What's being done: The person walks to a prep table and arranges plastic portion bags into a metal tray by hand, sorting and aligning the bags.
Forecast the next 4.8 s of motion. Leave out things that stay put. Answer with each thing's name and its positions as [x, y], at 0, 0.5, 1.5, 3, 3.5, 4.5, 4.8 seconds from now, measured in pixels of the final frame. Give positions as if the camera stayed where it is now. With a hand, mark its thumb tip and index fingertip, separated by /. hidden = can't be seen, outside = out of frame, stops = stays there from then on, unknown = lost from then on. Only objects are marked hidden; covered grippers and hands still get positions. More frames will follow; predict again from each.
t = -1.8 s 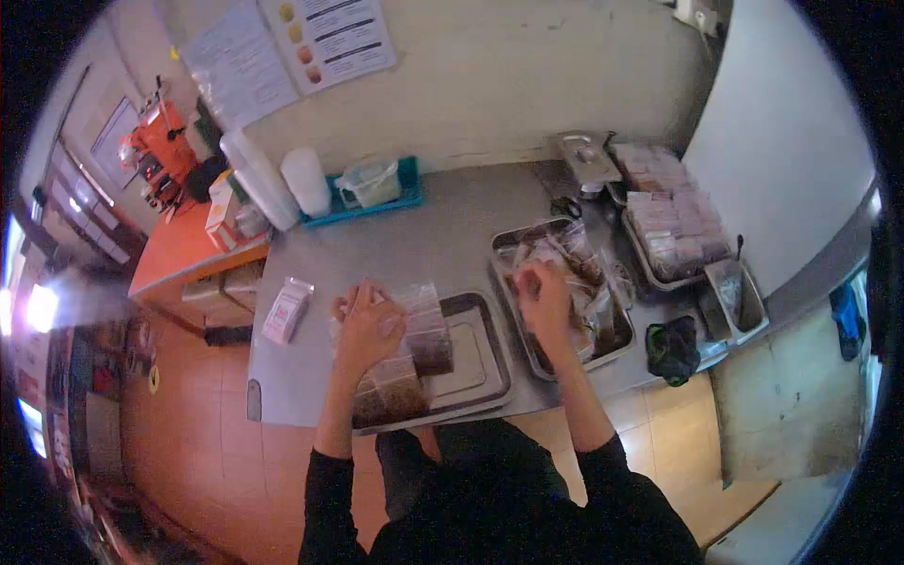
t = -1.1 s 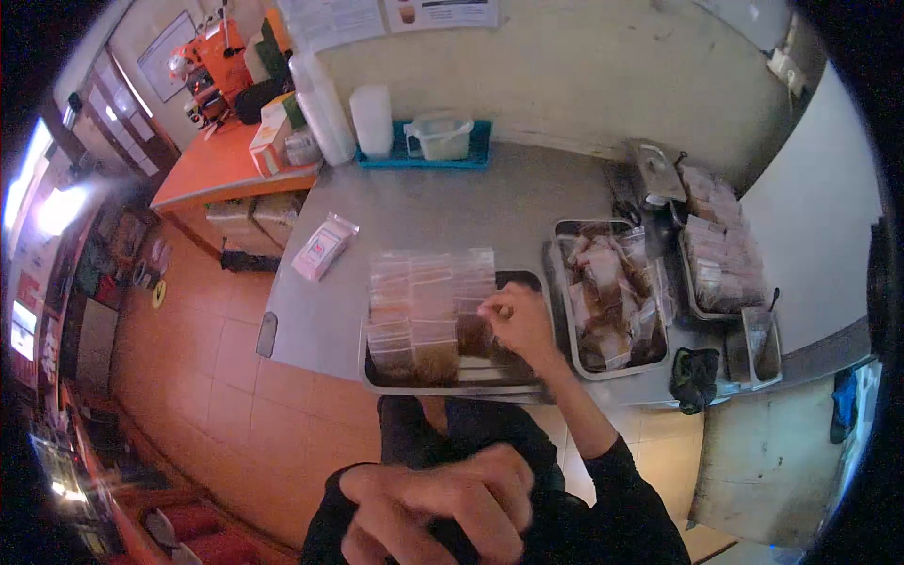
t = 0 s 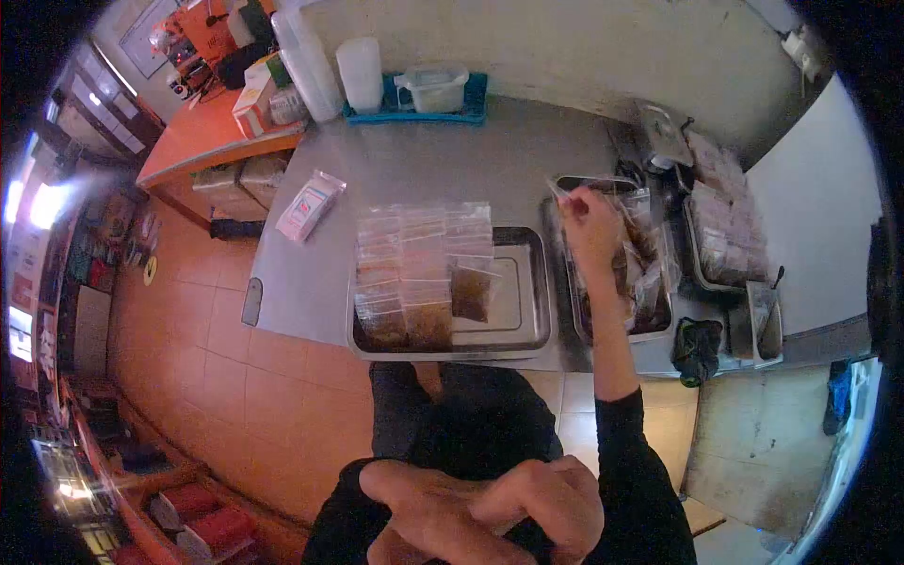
clear zip bag of brown food: [571, 206] [483, 317] [470, 296] [472, 290] hidden hidden hidden
clear zip bag of brown food: hidden hidden hidden [614, 216] [475, 294] stops
left hand: outside [468, 293]/[466, 266] [453, 267]/[452, 257] stops
right hand: [565, 202]/[572, 203] [488, 300]/[493, 291] [468, 325]/[469, 307] [617, 206]/[619, 203] [488, 281]/[491, 272] [565, 266]/[579, 264] [574, 249]/[583, 247]

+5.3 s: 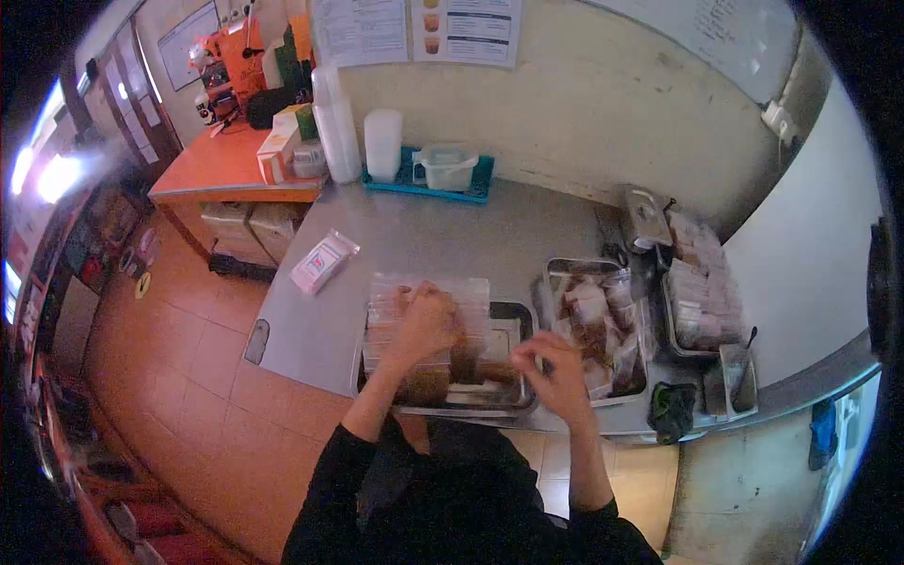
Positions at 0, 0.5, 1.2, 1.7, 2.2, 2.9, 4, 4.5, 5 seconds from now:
clear zip bag of brown food: [499, 367] [469, 360] [469, 365] hidden hidden hidden hidden hidden hidden
clear zip bag of brown food: hidden hidden hidden [494, 372] [468, 372] [467, 375] [471, 372] [471, 372] hidden
clear zip bag of brown food: hidden hidden hidden hidden hidden hidden [594, 378] [571, 368] [471, 397]
left hand: [455, 326]/[450, 317] [457, 329]/[455, 320] [463, 337]/[459, 319] [461, 335]/[454, 326] [453, 335]/[460, 331] [462, 342]/[464, 331] [415, 394]/[428, 371] [427, 368]/[434, 351] [437, 380]/[440, 370]
right hand: [518, 357]/[521, 354] [479, 344]/[484, 341] [595, 296]/[602, 288] [513, 356]/[513, 351] [484, 349]/[484, 344] [485, 356]/[488, 350] [599, 388]/[613, 377] [582, 353]/[581, 350] [460, 379]/[463, 370]

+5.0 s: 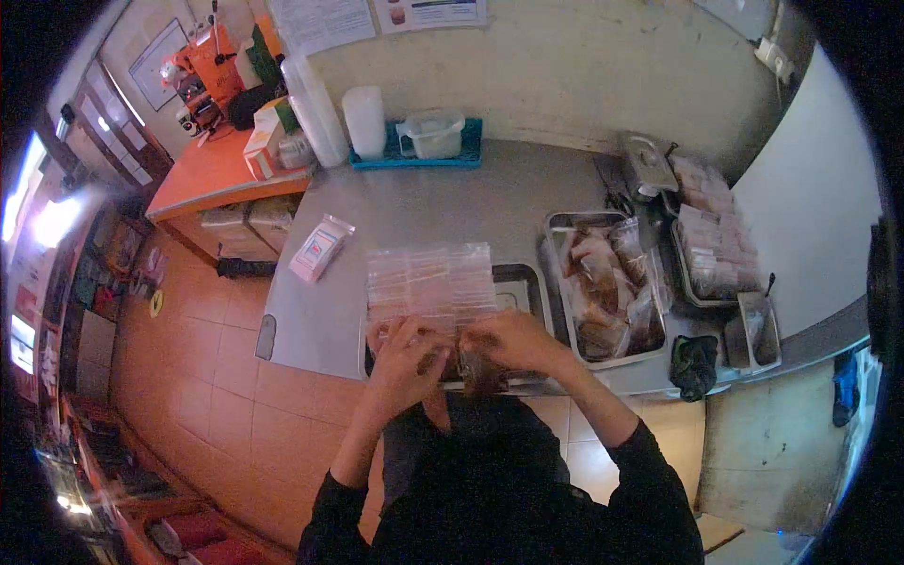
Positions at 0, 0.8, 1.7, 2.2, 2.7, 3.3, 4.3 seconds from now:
clear zip bag of brown food: [480, 367] [479, 348] [481, 349] hidden hidden hidden hidden
clear zip bag of brown food: hidden hidden [602, 283] [484, 362] [481, 365] [483, 348] [483, 347]
left hand: [442, 353]/[444, 343] [456, 337]/[453, 312] [465, 323]/[468, 319] [461, 332]/[468, 330] [478, 343]/[469, 330] [468, 334]/[475, 326] [452, 307]/[460, 291]
right hand: [466, 350]/[469, 340] [485, 328]/[484, 309] [591, 300]/[596, 295] [498, 342]/[503, 341] [490, 337]/[497, 329] [493, 330]/[503, 311] [482, 338]/[510, 301]

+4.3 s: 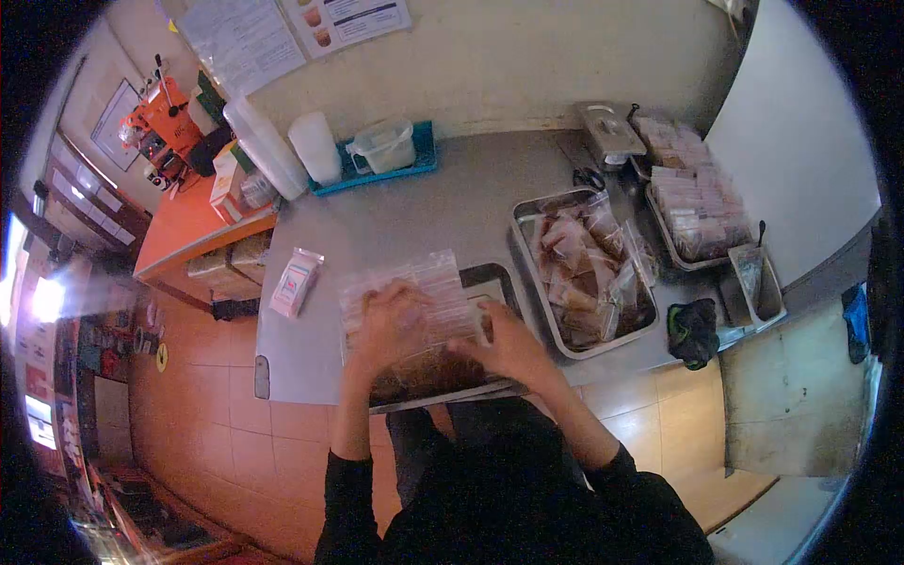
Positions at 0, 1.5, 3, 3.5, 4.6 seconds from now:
left hand: [423, 322]/[428, 305] [412, 280]/[416, 271] [429, 301]/[427, 285] [430, 302]/[421, 291] [432, 328]/[423, 323]
right hand: [459, 347]/[482, 304] [445, 275]/[448, 270] [457, 315]/[475, 286] [455, 322]/[452, 309] [613, 328]/[626, 326]

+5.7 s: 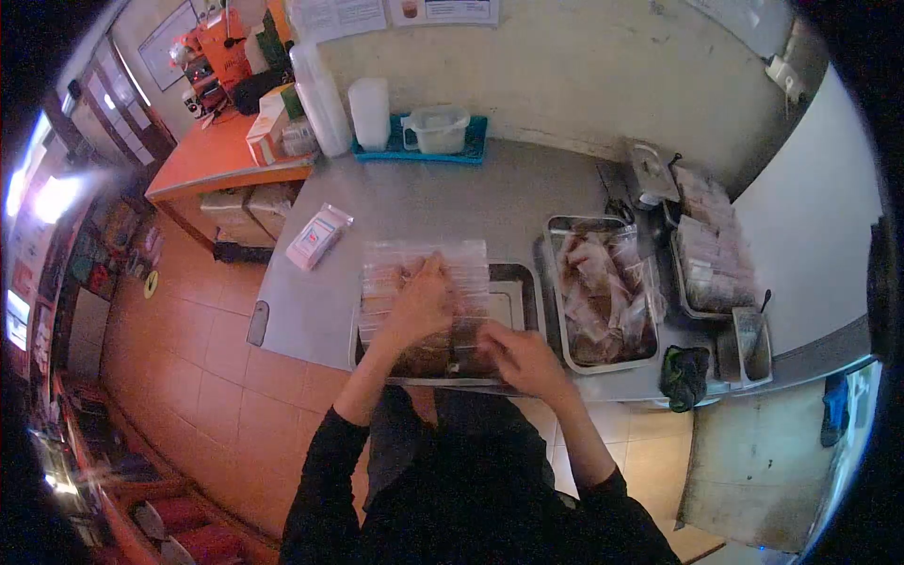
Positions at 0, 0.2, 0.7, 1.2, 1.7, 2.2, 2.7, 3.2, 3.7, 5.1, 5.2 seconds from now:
clear zip bag of brown food: hidden hidden hidden hidden [608, 300] [497, 342] [465, 348] [472, 343] [470, 348] hidden hidden
clear zip bag of brown food: hidden hidden hidden hidden hidden hidden hidden hidden [589, 308] [472, 347] [472, 346]
left hand: [452, 311]/[450, 297] [452, 311]/[450, 296] [450, 324]/[450, 311] [450, 319]/[449, 309] [452, 318]/[453, 308] [453, 320]/[454, 314] [454, 316]/[451, 313] [444, 323]/[456, 315] [457, 331]/[461, 317] [452, 322]/[453, 316] [456, 320]/[455, 314]
right hand: [483, 351]/[485, 340] [471, 334]/[472, 321] [477, 322]/[484, 307] [596, 326]/[605, 315] [604, 320]/[610, 315] [519, 325]/[520, 321] [479, 330]/[484, 323] [491, 326]/[502, 312] [576, 319]/[585, 299] [486, 330]/[494, 328] [494, 332]/[500, 327]

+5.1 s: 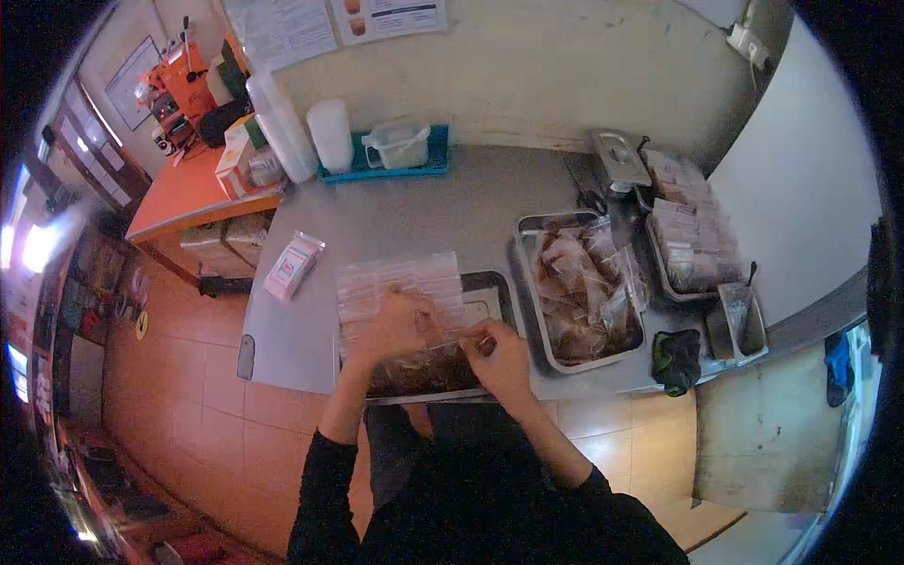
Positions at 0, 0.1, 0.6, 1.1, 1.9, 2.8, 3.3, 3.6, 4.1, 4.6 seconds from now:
clear zip bag of brown food: hidden hidden hidden hidden hidden [595, 348] [447, 394] [450, 374] [447, 363] [445, 364]
right hand: [464, 341]/[472, 339] [471, 343]/[478, 338] [441, 395]/[437, 385] [448, 353]/[454, 328] [440, 346]/[448, 326] [583, 365]/[584, 357] [455, 381]/[456, 373] [459, 355]/[465, 346] [439, 391]/[440, 380] [453, 379]/[461, 364]

